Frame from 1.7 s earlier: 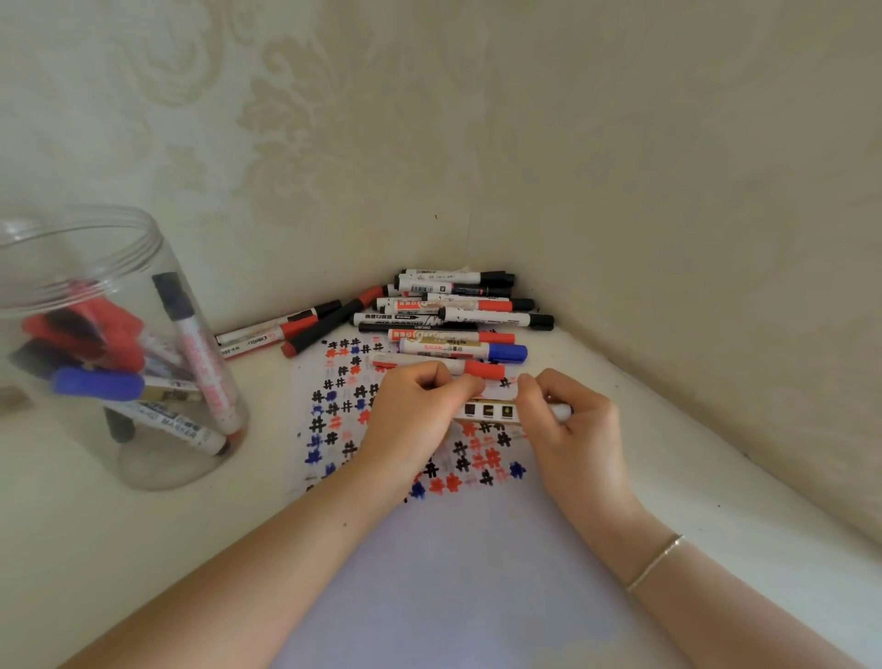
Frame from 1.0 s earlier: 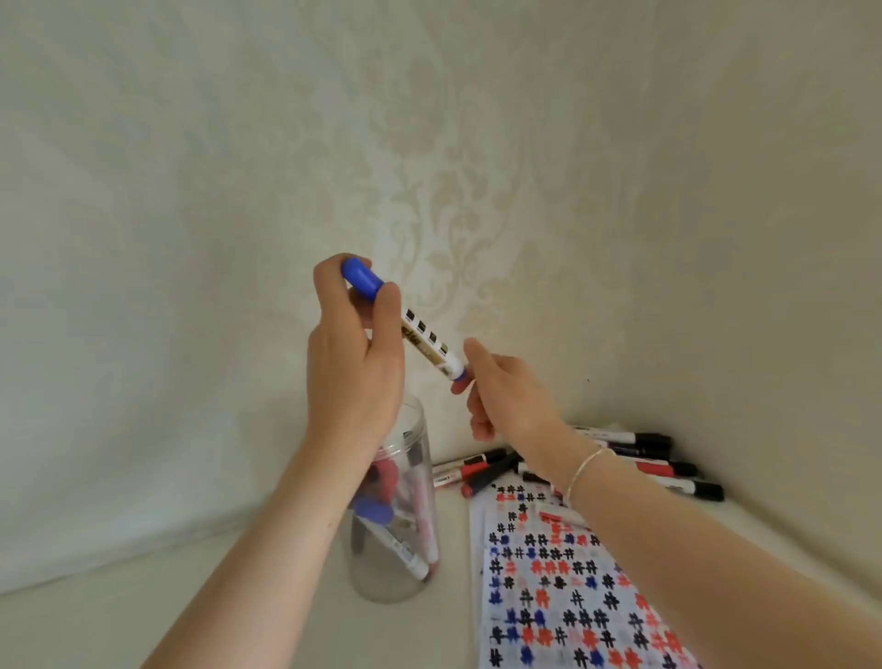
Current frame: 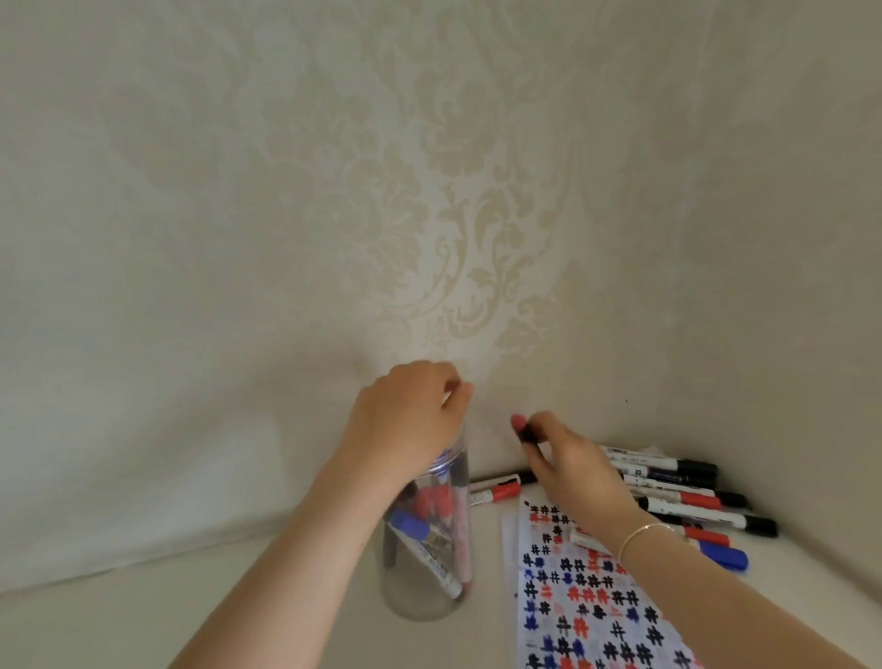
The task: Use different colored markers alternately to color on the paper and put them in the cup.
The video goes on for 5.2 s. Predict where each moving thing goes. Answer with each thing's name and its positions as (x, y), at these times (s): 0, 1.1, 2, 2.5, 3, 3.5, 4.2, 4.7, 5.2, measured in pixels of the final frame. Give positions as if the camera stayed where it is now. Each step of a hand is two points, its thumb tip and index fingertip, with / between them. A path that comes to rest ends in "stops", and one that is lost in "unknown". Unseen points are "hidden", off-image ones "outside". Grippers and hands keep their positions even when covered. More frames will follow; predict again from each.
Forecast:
black-barreled marker with red cap: (532, 436) (726, 524) (852, 625) (848, 622) (846, 619) (850, 625) outside (867, 633) (805, 626)
left hand: (468, 377)/(457, 395) (716, 559)/(724, 567) (767, 666)/(701, 645) outside/(701, 648) (770, 668)/(702, 647) outside/(702, 647) (760, 652)/(717, 608) (732, 621)/(741, 592) (757, 634)/(761, 620)
right hand: (520, 435)/(526, 432) (673, 502)/(696, 531) (776, 627)/(814, 654) (781, 631)/(820, 659) (781, 632)/(815, 657) (774, 630)/(810, 658) (806, 580)/(816, 600) (833, 585)/(859, 622) (801, 600)/(796, 616)

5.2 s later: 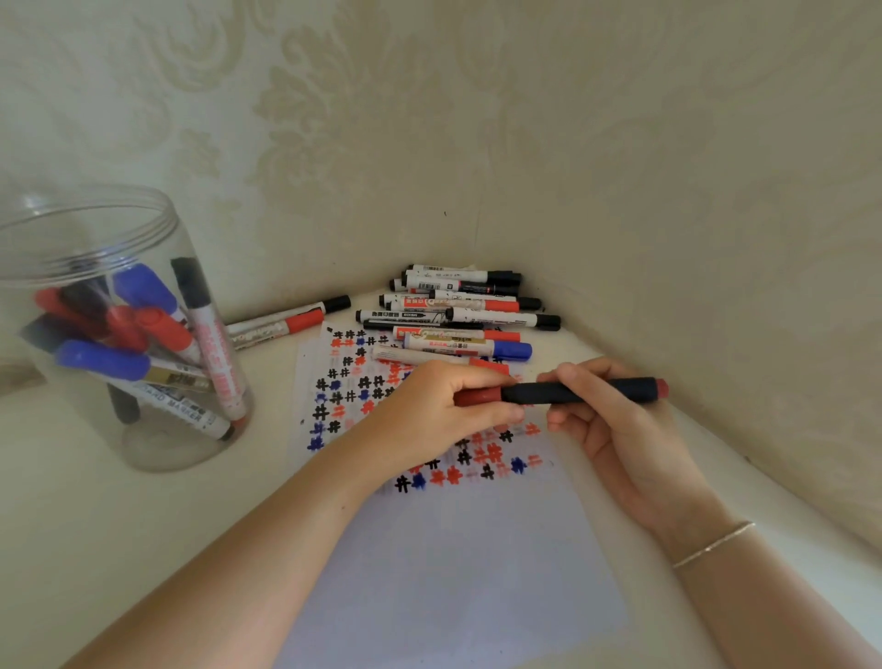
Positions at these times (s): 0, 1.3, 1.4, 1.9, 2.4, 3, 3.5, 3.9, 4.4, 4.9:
black-barreled marker with red cap: (562, 393) (520, 400) (517, 403) (521, 411) (422, 193) (93, 193) (101, 309) (108, 297) (117, 282) (117, 282)
white marker with red cap and gold lettering: (273, 330) (273, 330) (273, 330) (273, 330) (270, 330) (267, 330) (298, 238) (371, 232) (482, 272) (527, 290)
left hand: (524, 408)/(530, 396) (505, 347)/(479, 415) (504, 348)/(480, 418) (488, 368)/(483, 430) (401, 136)/(367, 90) (89, 93)/(83, 80) (131, 281)/(156, 290) (242, 115)/(275, 135) (459, 317)/(466, 336) (505, 335)/(513, 360)
right hand: (563, 371)/(557, 386) (557, 361)/(582, 421) (557, 364)/(580, 424) (561, 378)/(578, 428) (476, 192)/(458, 247) (312, 327)/(277, 307) (316, 274)/(322, 255) (331, 272)/(339, 256) (403, 264)/(427, 313) (444, 292)/(490, 336)

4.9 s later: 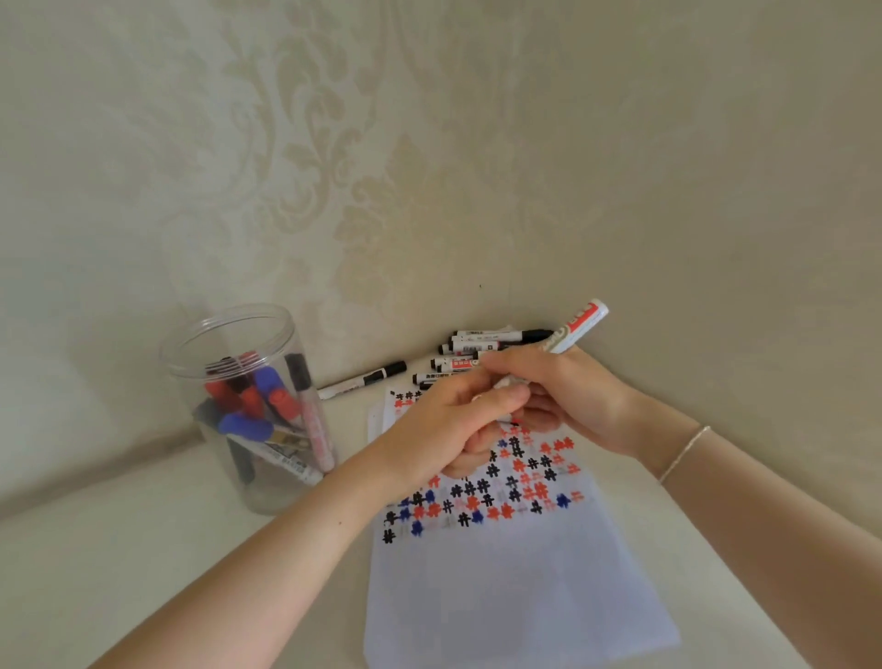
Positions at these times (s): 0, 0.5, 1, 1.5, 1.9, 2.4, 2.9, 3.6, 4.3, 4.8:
white marker with red cap and gold lettering: (543, 353) (594, 377) (485, 463) (475, 488) (475, 489) (473, 489) (474, 485) (491, 468) (427, 480) (433, 420)
left hand: (531, 388)/(540, 406) (434, 565)/(464, 469) (419, 599)/(437, 486) (414, 602)/(435, 490) (412, 605)/(437, 488) (412, 604)/(437, 487) (413, 605)/(437, 491) (411, 492)/(420, 480) (403, 447)/(382, 503) (410, 410)/(403, 441)
right hand: (483, 358)/(520, 389) (539, 377)/(544, 387) (432, 464)/(442, 484) (431, 505)/(450, 516) (430, 505)/(449, 519) (429, 504)/(445, 520) (434, 501)/(452, 524) (479, 437)/(472, 454) (443, 430)/(437, 459) (459, 384)/(455, 408)

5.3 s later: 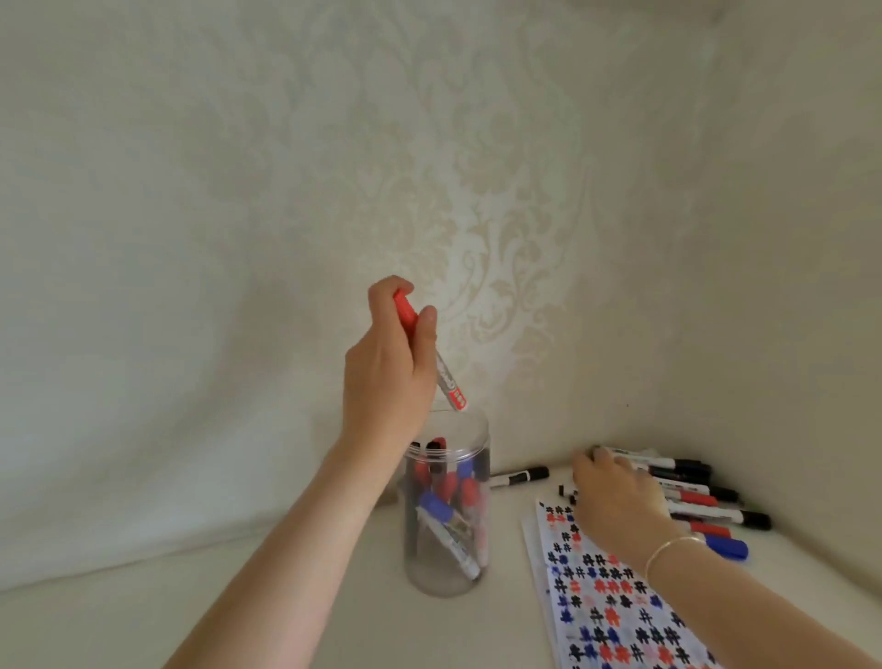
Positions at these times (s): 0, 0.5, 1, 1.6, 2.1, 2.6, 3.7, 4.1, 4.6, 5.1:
white marker with red cap and gold lettering: (431, 352) (455, 453) stops
white marker with red cap and red label: (645, 536) (645, 531) (584, 444) (642, 485) (686, 528) (672, 612) (658, 610) (655, 614) (660, 607) (715, 620)
left hand: (427, 307)/(412, 291) (469, 418)/(467, 435) (538, 366)/(526, 376) (617, 503)/(626, 532) (580, 507)/(564, 521) (578, 579)/(565, 577) (577, 579)/(566, 575) (577, 577)/(566, 570) (577, 576)/(567, 568) (589, 584)/(575, 562)
right hand: (578, 488)/(572, 464) (609, 535)/(574, 483) (586, 411)/(594, 406) (578, 477)/(591, 503) (660, 489)/(640, 511) (598, 606)/(607, 626) (611, 621)/(648, 658) (602, 630)/(633, 661) (602, 617)/(635, 653) (639, 558)/(659, 591)

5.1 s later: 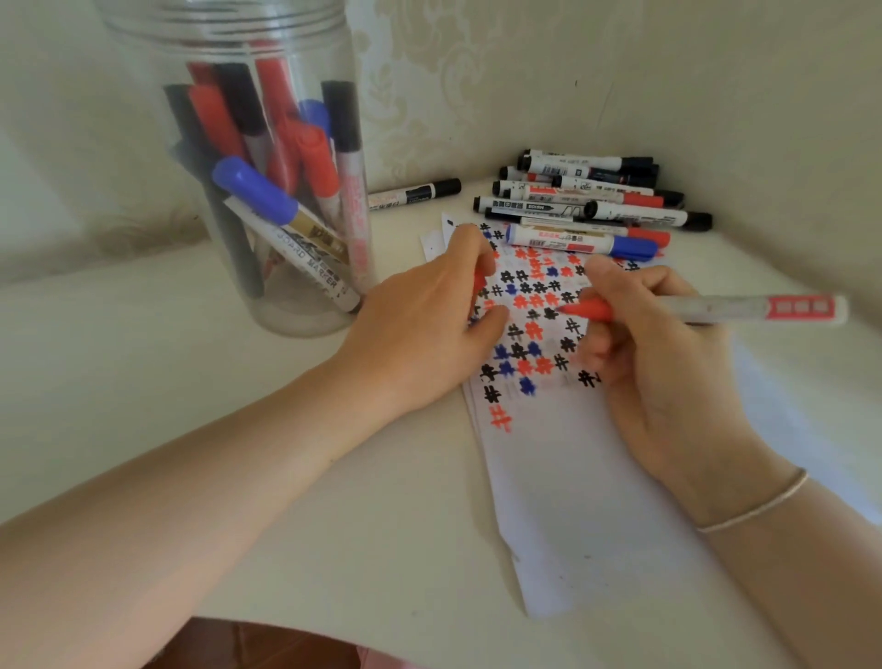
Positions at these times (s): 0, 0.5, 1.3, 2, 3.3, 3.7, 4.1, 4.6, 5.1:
white marker with red cap and red label: (700, 309) (658, 305) (558, 308) hidden hidden hidden hidden hidden hidden
white and gold marker with blue cap: (582, 241) (582, 241) (582, 241) (582, 241) (568, 93) (633, 167) (616, 225) (658, 223) (724, 249)
left hand: (514, 298)/(497, 274) (523, 315)/(549, 287) (544, 261)/(515, 336) unknown
right hand: (593, 252)/(616, 289) (621, 277)/(645, 290) (583, 260)/(562, 272) outside (574, 46)/(548, 34) (568, 125)/(624, 148) (577, 205)/(608, 231) (622, 200)/(624, 225) (590, 264)/(615, 250)

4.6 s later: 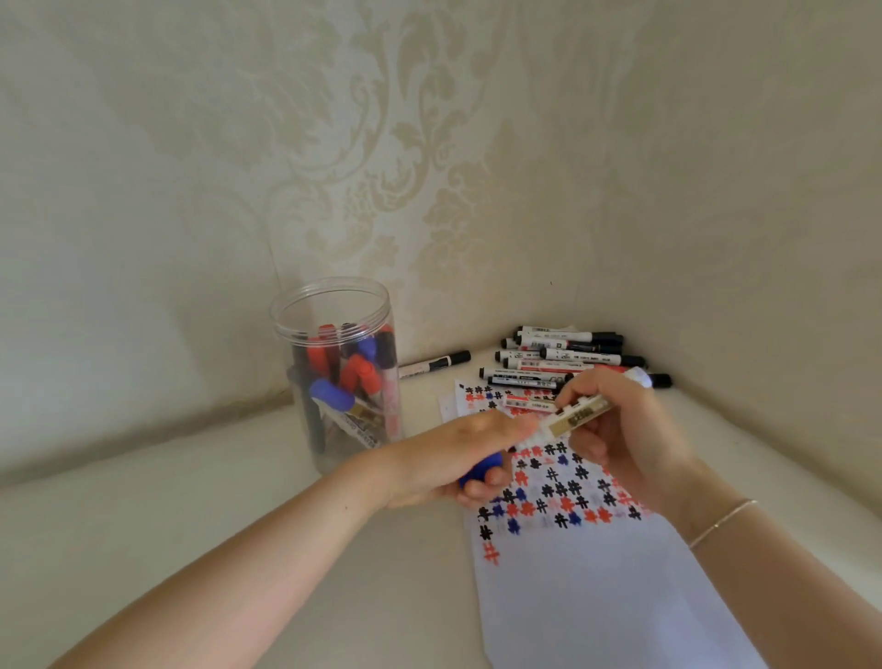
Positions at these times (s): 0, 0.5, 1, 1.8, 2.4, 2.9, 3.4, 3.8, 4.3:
white and gold marker with blue cap: (584, 411) (618, 437) (591, 475) (584, 476) (594, 471) (610, 455) (602, 452) (572, 454) (569, 458)
left hand: (544, 424)/(546, 442) (486, 402)/(505, 409) (511, 450)/(513, 451) (511, 455)/(512, 456) (511, 455)/(512, 456) (501, 433)/(520, 399) (531, 464)/(529, 377) (532, 472)/(552, 414) (538, 478)/(550, 445)
right hand: (564, 392)/(562, 413) (541, 440)/(558, 430) (538, 486)/(555, 508) (535, 495)/(560, 510) (538, 497)/(558, 509) (571, 415)/(591, 434) (585, 421)/(587, 435) (559, 420)/(576, 436) (570, 418)/(567, 442)

